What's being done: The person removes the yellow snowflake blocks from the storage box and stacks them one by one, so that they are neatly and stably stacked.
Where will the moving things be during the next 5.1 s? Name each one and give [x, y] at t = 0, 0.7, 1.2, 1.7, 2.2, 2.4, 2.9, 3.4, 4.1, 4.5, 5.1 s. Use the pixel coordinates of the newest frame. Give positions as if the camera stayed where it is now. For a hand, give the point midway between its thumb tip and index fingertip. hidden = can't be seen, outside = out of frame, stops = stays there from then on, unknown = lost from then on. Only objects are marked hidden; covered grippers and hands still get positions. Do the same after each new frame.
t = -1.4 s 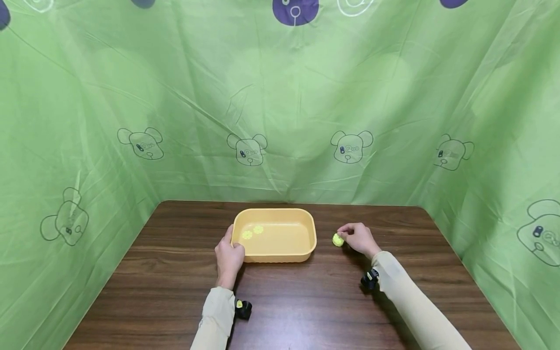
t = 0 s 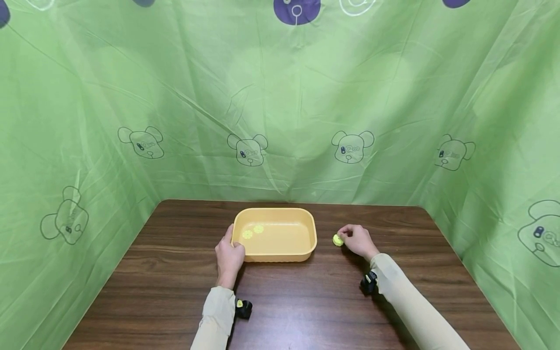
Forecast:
yellow snowflake block: [258, 229] [258, 229] [258, 229] [258, 229] [258, 229] [258, 230] [259, 230] [259, 231] [260, 233] [275, 220] [322, 212]
right hand: [339, 236] [337, 232] [314, 208] [271, 207] [255, 225] [255, 230] [257, 233] [259, 234] [262, 235] [276, 220] [321, 211]

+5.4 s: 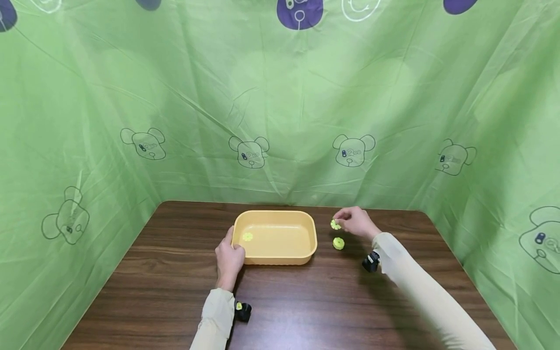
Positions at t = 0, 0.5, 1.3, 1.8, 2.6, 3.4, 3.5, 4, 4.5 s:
yellow snowflake block: [336, 224] [339, 241] stops
right hand: [335, 223] [339, 238] [338, 238] [334, 244] [335, 245] [333, 245] [333, 245] [317, 215] [262, 219]

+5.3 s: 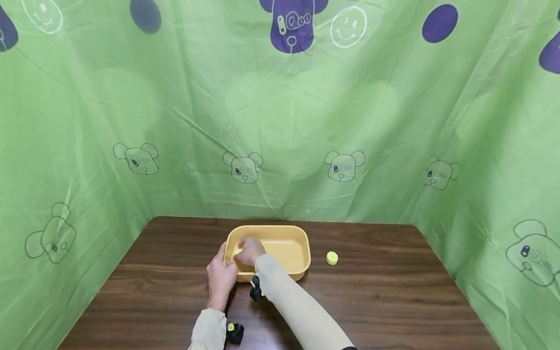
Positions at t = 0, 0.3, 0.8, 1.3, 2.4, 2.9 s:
yellow snowflake block: [238, 252] [239, 253] [240, 252] [240, 252] [299, 218] [334, 245]
right hand: [234, 256] [237, 257] [239, 257] [239, 257] [297, 219] [332, 242]

